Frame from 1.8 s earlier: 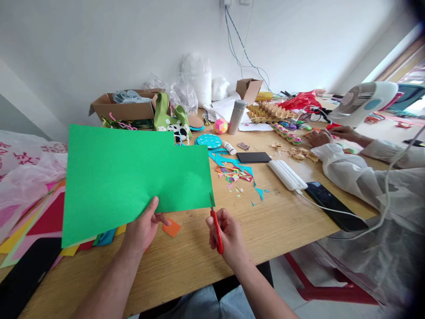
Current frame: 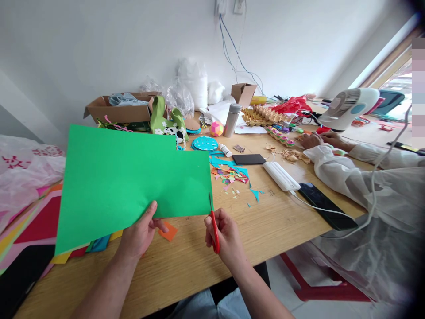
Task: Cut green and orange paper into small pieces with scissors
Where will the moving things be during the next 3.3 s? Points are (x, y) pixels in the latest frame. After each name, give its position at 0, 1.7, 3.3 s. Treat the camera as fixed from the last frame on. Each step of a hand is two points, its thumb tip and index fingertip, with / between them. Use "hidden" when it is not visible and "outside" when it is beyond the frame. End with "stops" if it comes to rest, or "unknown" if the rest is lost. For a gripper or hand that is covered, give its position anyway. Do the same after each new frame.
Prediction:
right hand: (202, 217)/(209, 225) (207, 210)/(210, 225) (206, 207)/(211, 220)

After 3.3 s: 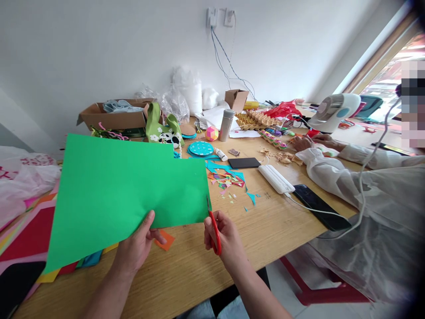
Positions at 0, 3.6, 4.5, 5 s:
right hand: (203, 215)/(209, 227) (209, 210)/(215, 221) stops

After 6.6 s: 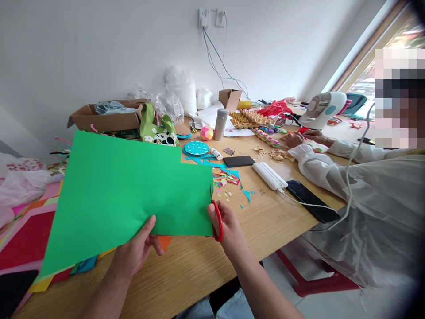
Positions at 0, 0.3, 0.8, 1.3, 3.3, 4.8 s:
red-handled scissors: (216, 214) (217, 214) (216, 213) (216, 212) (216, 204) (218, 195)
right hand: (208, 202)/(214, 218) (208, 202)/(214, 217) (208, 203)/(213, 217) (207, 203)/(213, 216) (208, 194)/(212, 206) (210, 184)/(216, 197)

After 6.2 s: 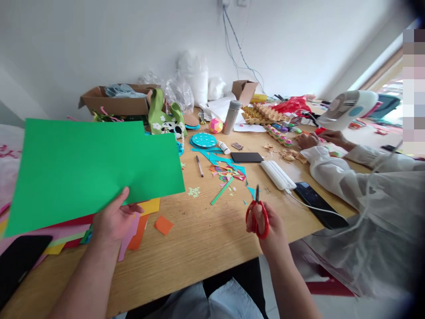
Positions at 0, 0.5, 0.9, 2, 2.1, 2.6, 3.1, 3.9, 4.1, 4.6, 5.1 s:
large green paper sheet: (94, 168) (78, 164) (40, 192) (69, 203) stops
red-handled scissors: (258, 213) (254, 215) (251, 216) (259, 209) (262, 210) (256, 210) (266, 208) (266, 213) (255, 217) (247, 225) (248, 251)
narrow green paper strip: (222, 191) (222, 191) (222, 191) (222, 191) (222, 191) (231, 185) (238, 197) (237, 198) (226, 201) (213, 194) (207, 194)
left hand: (133, 188)/(130, 185) (112, 185)/(104, 174) (79, 207)/(73, 195) (219, 205)/(218, 201) (226, 196)/(223, 193) (224, 190)/(221, 192) (225, 204)/(224, 207) (237, 213)/(234, 214) (240, 214)/(238, 217) (224, 202)/(222, 208) (215, 200)/(212, 203)
right hand: (256, 202)/(253, 215) (247, 208)/(249, 216) (244, 210)/(246, 217) (250, 202)/(256, 206) (252, 202)/(258, 207) (248, 203)/(255, 208) (259, 203)/(263, 197) (248, 209)/(261, 205) (239, 215)/(251, 211) (235, 220)/(240, 218) (229, 243)/(239, 250)

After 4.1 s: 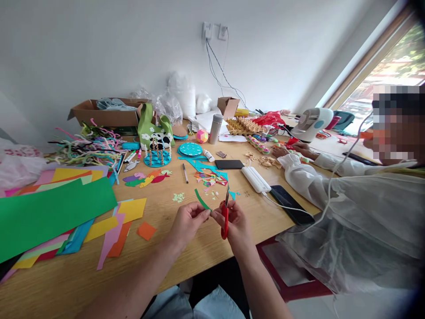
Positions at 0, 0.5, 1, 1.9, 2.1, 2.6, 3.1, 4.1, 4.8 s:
red-handled scissors: (226, 214) (220, 222) (221, 246) (215, 245) stops
narrow green paper strip: (203, 202) (192, 196) (187, 196) stops
left hand: (213, 212)/(213, 216) (200, 203)/(199, 209) (192, 201)/(191, 205) stops
right hand: (211, 213)/(224, 209) (208, 217)/(215, 217) (204, 240)/(214, 246) (199, 237)/(209, 244) stops

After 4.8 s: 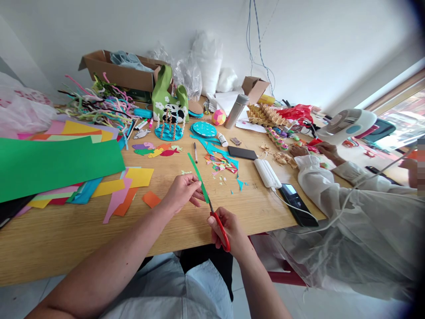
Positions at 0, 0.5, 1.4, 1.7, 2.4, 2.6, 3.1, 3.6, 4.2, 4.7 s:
narrow green paper strip: (199, 177) (202, 179) (202, 181) (202, 181) stops
left hand: (206, 182)/(202, 186) (211, 191)/(204, 185) stops

